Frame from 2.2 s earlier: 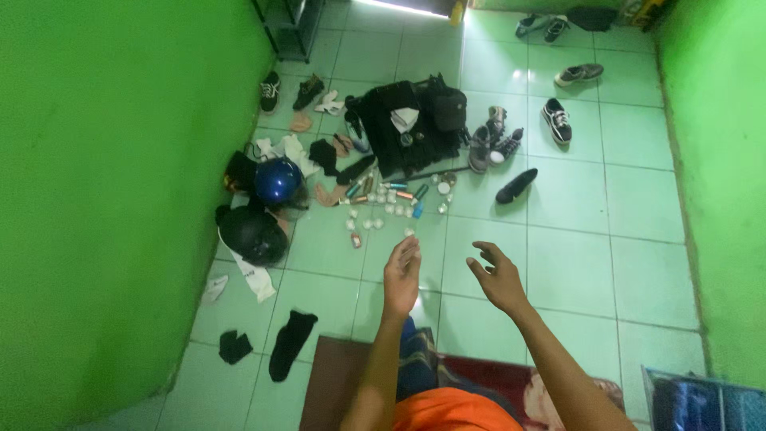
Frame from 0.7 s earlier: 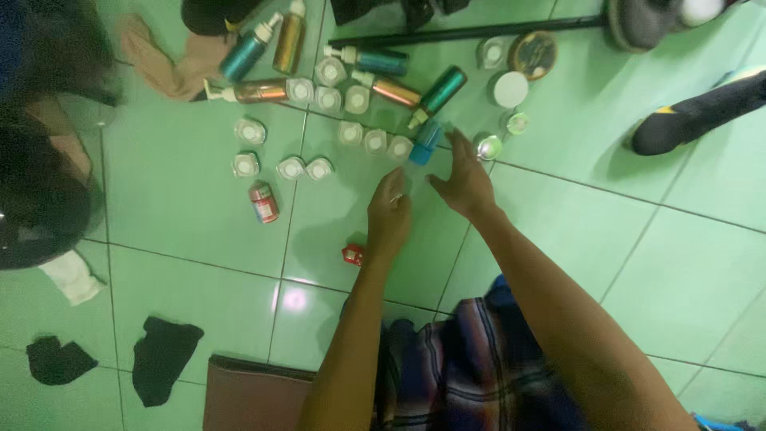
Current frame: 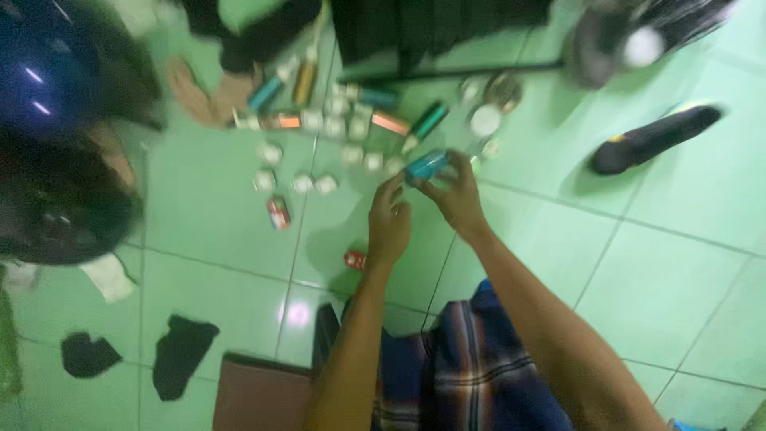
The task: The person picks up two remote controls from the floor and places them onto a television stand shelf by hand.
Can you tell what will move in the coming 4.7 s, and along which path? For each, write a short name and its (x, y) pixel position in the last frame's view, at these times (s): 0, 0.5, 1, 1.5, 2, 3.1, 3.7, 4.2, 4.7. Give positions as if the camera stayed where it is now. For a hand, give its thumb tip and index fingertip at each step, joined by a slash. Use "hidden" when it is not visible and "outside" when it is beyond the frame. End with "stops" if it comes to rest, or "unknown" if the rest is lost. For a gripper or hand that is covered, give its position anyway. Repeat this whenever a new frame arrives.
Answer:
small bottle with blue cap: (427, 165) (603, 335) hidden hidden hidden hidden hidden hidden outside
left hand: (404, 203)/(402, 172) outside/(657, 401) unknown
right hand: (422, 180)/(451, 148) (644, 294)/(575, 275) unknown

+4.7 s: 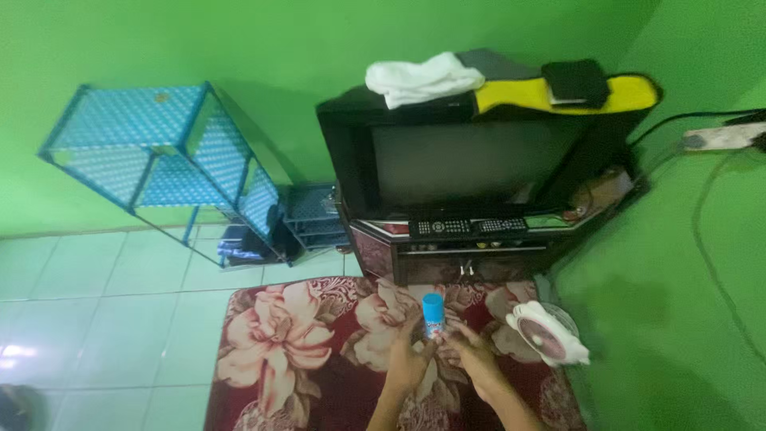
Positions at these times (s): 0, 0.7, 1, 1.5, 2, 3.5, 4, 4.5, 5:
small bottle with blue cap: (433, 315) (425, 269) (423, 263) (422, 260) (428, 257) (428, 241) stops
small bottle with pink cap: hidden (431, 248) (431, 248) (431, 246) (453, 247) (456, 245) (455, 244) (444, 240) (438, 240)
left hand: (436, 339)/(423, 310) (429, 288)/(421, 270) (428, 281)/(418, 266) (429, 280)/(419, 265) (434, 275)/(423, 261) stops
right hand: (447, 332)/(444, 326) (439, 264)/(442, 253) (431, 254)/(441, 239) (436, 257)/(440, 239) (448, 250)/(460, 239) (430, 254)/(443, 241) (446, 250)/(464, 242) (442, 254)/(454, 242) (442, 256)/(457, 242)

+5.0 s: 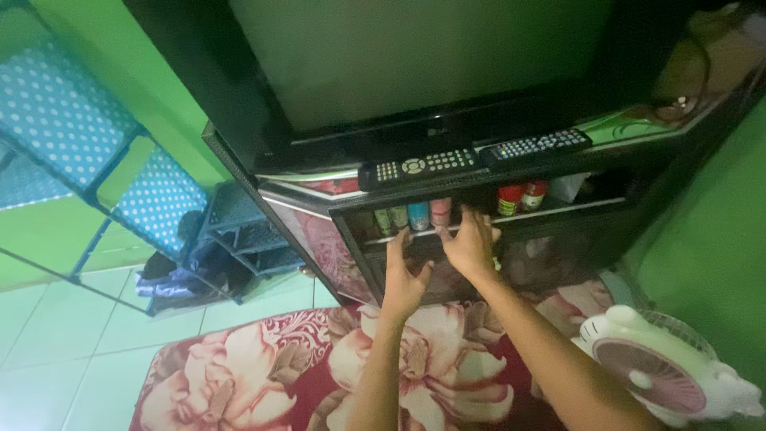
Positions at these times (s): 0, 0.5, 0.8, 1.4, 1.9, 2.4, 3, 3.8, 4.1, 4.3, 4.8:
left hand: (431, 265)/(407, 229) (407, 254)/(383, 223) (285, 263)/(265, 228) unknown
right hand: (442, 230)/(463, 202) (425, 247)/(431, 209) (317, 233)/(332, 201) unknown

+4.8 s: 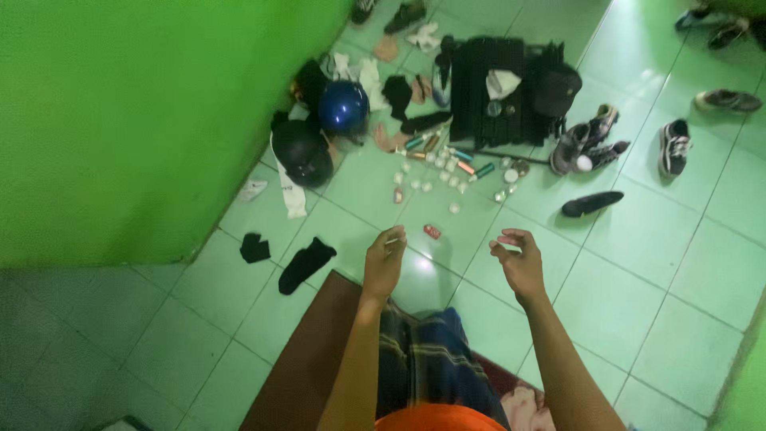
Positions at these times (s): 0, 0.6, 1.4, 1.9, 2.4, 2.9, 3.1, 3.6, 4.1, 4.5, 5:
pink-labelled bottle with clear cap: (399, 195) (399, 195) (399, 195) (395, 176) (402, 182) (424, 194) (440, 213) (431, 283) outside outside outside
small red bottle with red cap: (432, 231) (432, 231) (431, 213) (429, 211) (427, 208) (448, 213) (476, 222) (499, 290) outside outside outside
left hand: (403, 239)/(401, 228) (388, 201)/(388, 197) (399, 189)/(395, 180) (401, 191)/(401, 185) (406, 198)/(407, 196) (427, 219)/(419, 198) (439, 232)/(435, 205) (441, 261)/(468, 231) (464, 347)/(494, 352) outside outside
right hand: (493, 246)/(505, 234) (449, 224)/(457, 221) (432, 221)/(440, 208) (426, 216)/(435, 208) (423, 214)/(432, 207) (441, 222)/(448, 213) (478, 231)/(476, 216) (521, 300)/(507, 269) outside/(508, 424) outside outside

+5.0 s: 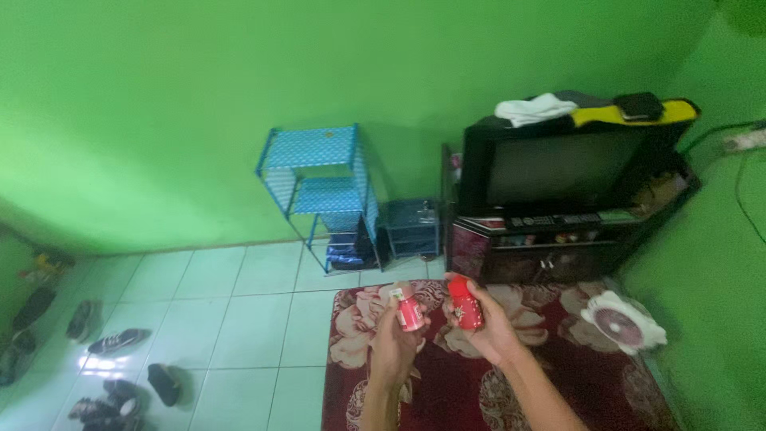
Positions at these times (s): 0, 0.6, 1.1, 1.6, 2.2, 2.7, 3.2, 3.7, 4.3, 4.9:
pink-labelled bottle with clear cap: (407, 308) (480, 265) (521, 259) (590, 284) (584, 274) (549, 271) (547, 251) (543, 247) stops
small red bottle with red cap: (464, 303) (533, 284) (582, 270) (628, 287) (630, 278) (566, 285) (562, 257) (557, 249) stops
left hand: (391, 300)/(409, 296) (475, 256)/(480, 251) (513, 244)/(526, 243) (606, 276)/(590, 275) (596, 275)/(579, 272) (557, 275)/(545, 267) (555, 256)/(543, 249) (552, 254)/(538, 248) (551, 254)/(544, 251) (547, 254)/(540, 254)
right hand: (469, 282)/(446, 277) (547, 272)/(530, 268) (595, 254)/(579, 253) (629, 270)/(621, 270) (625, 279)/(622, 276) (564, 291)/(566, 285) (558, 265)/(567, 256) (556, 256)/(564, 249) stops

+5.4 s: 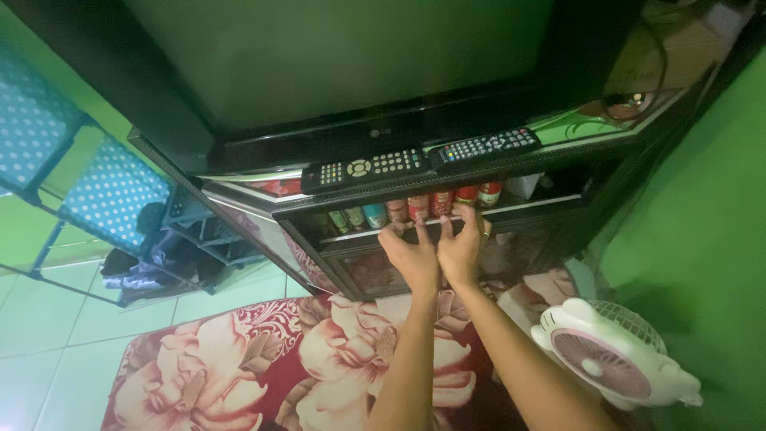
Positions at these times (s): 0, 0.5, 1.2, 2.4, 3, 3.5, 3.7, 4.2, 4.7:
left hand: (420, 220)/(403, 226) (420, 239)/(401, 229) (12, 302)/(48, 285) unknown
right hand: (443, 220)/(455, 206) (440, 231)/(449, 218) (143, 232)/(207, 251) unknown

